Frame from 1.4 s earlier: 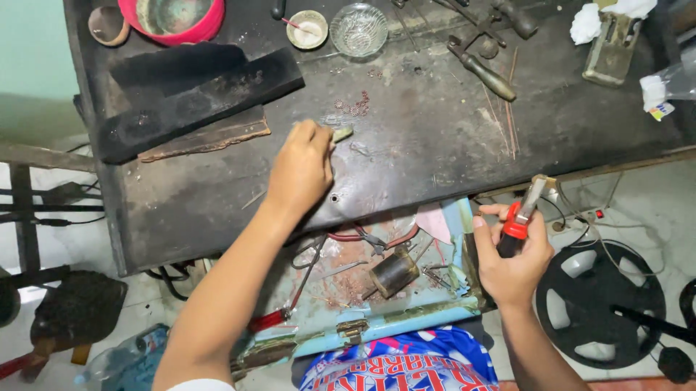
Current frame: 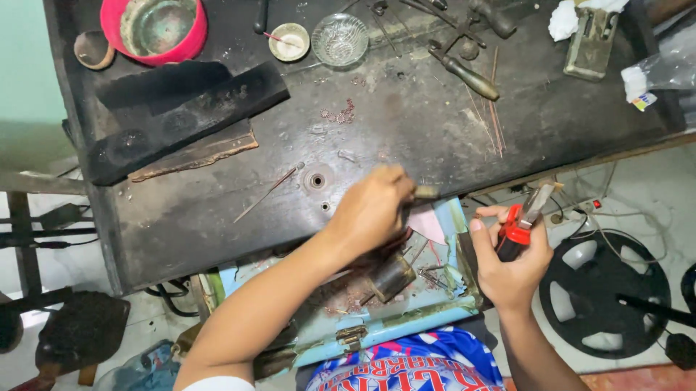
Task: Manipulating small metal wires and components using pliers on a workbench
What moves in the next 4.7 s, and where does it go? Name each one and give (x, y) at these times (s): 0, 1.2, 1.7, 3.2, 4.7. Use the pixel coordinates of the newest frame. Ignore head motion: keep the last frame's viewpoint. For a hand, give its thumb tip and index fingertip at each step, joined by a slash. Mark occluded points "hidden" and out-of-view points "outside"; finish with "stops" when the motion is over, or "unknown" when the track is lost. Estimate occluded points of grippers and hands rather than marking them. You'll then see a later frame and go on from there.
red and black pliers: (522, 226) (514, 215) (520, 214) (509, 214) (315, 145)
small olive-green block: (423, 193) (344, 180) (403, 220) (398, 124) (368, 260)
left hand: (405, 197)/(406, 198) (334, 193)/(336, 188) (387, 218)/(397, 211) (386, 134)/(385, 136) (360, 265)/(363, 257)
right hand: (478, 217)/(498, 222) (469, 212)/(488, 214) (475, 213)/(495, 216) (466, 213)/(487, 214) (323, 162)/(325, 143)

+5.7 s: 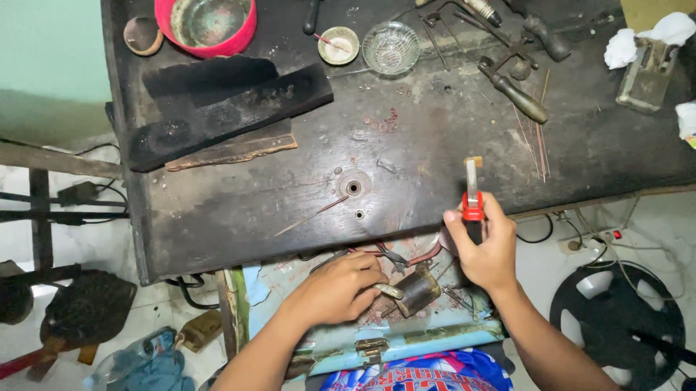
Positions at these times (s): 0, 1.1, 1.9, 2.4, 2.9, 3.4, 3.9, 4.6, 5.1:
red and black pliers: (472, 204) (465, 186) (466, 186) (464, 185) (465, 186) (469, 179) (462, 182) stops
small olive-green block: (388, 291) (358, 286) (339, 292) (345, 306) (345, 306) (345, 306) (345, 306) hidden hidden
thin metal needle file: (313, 215) (313, 215) (313, 215) (321, 215) (322, 217) (367, 212) (392, 196) (422, 178) (419, 175)
left hand: (376, 292)/(384, 284) (350, 291)/(352, 287) (328, 294)/(334, 290) (307, 221)/(303, 208) (301, 221)/(301, 227) (346, 246)/(368, 241) (392, 199)/(406, 184) (414, 188)/(424, 174) (413, 189)/(420, 182)
right hand: (450, 214)/(462, 217) (486, 207)/(496, 190) (489, 203)/(493, 187) (487, 203)/(492, 185) (488, 203)/(489, 188) (488, 199)/(496, 197) (484, 202)/(485, 186) (479, 203)/(485, 188) (475, 204)/(486, 191)

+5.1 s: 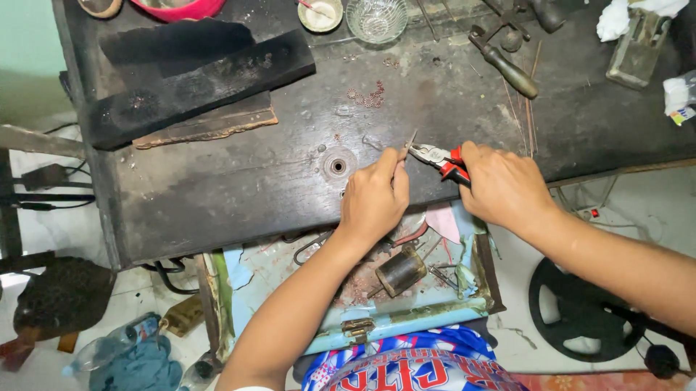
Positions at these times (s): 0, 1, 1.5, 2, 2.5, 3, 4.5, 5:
thin metal needle file: (406, 152) (408, 153) (408, 152) (401, 168) (408, 150) (411, 150) (407, 161) (409, 150)
left hand: (400, 167)/(406, 160) (401, 170)/(406, 161) (400, 173)/(408, 160) (392, 189)/(402, 176) (399, 174)/(408, 164) (400, 179)/(407, 171) (396, 191)/(406, 178) (397, 181)/(406, 170)
right hand: (463, 183)/(473, 169) (460, 185)/(473, 169) (464, 181)/(474, 168) (468, 183)/(473, 168) (473, 177)/(473, 167) (476, 175)/(475, 167) stops

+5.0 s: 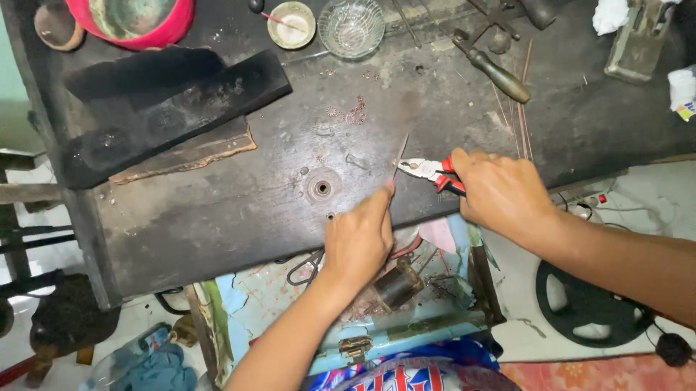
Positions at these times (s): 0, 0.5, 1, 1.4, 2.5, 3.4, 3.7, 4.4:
thin metal needle file: (397, 164) (397, 158) (392, 185) (392, 184) (397, 158) (392, 185) stops
left hand: (383, 205)/(393, 191) (384, 199)/(394, 181) (380, 227)/(389, 213) (382, 218)/(390, 204) (388, 192)/(395, 180) (379, 227)/(388, 213) stops

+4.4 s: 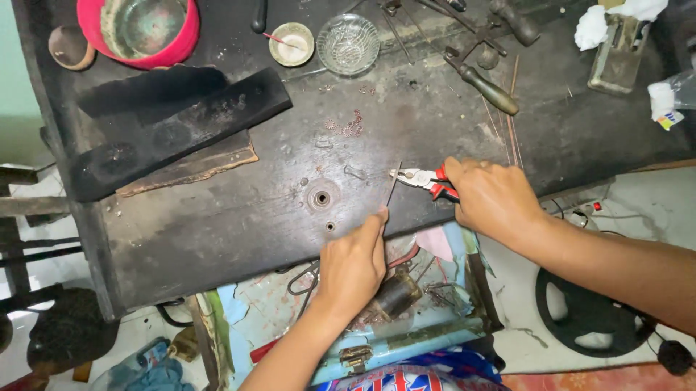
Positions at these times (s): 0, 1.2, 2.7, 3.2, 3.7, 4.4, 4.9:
thin metal needle file: (390, 192) (395, 164) (389, 192) (389, 183) (392, 170) (391, 163) (358, 181)
left hand: (378, 231)/(387, 219) (385, 195)/(393, 184) (381, 226)/(386, 215) (382, 216)/(387, 204) (386, 204)/(391, 192) (385, 193)/(389, 183) (345, 214)/(353, 199)

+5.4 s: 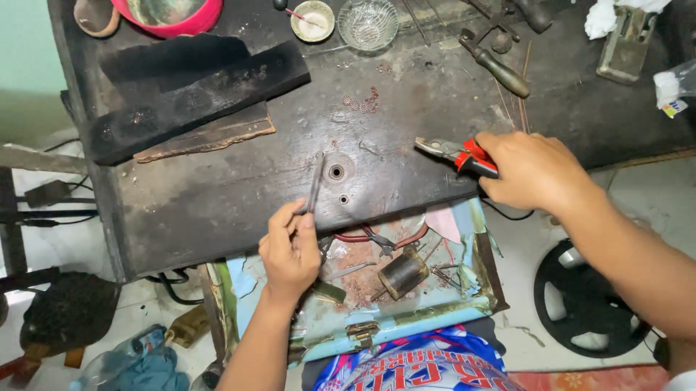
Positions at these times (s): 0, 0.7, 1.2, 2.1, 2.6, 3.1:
red and black pliers: (465, 157) (470, 177) (465, 177) (469, 176) (470, 175) (419, 245)
thin metal needle file: (315, 189) (274, 168) stops
left hand: (306, 220)/(301, 204) (273, 202)/(267, 194) (298, 204)/(295, 197) (305, 204)/(302, 200) (304, 205)/(300, 219) (372, 244)/(370, 219)
right hand: (492, 179)/(498, 164) (476, 206)/(483, 184) (474, 203)/(485, 186) (471, 205)/(481, 184) (472, 207)/(480, 188) (430, 269)/(412, 244)

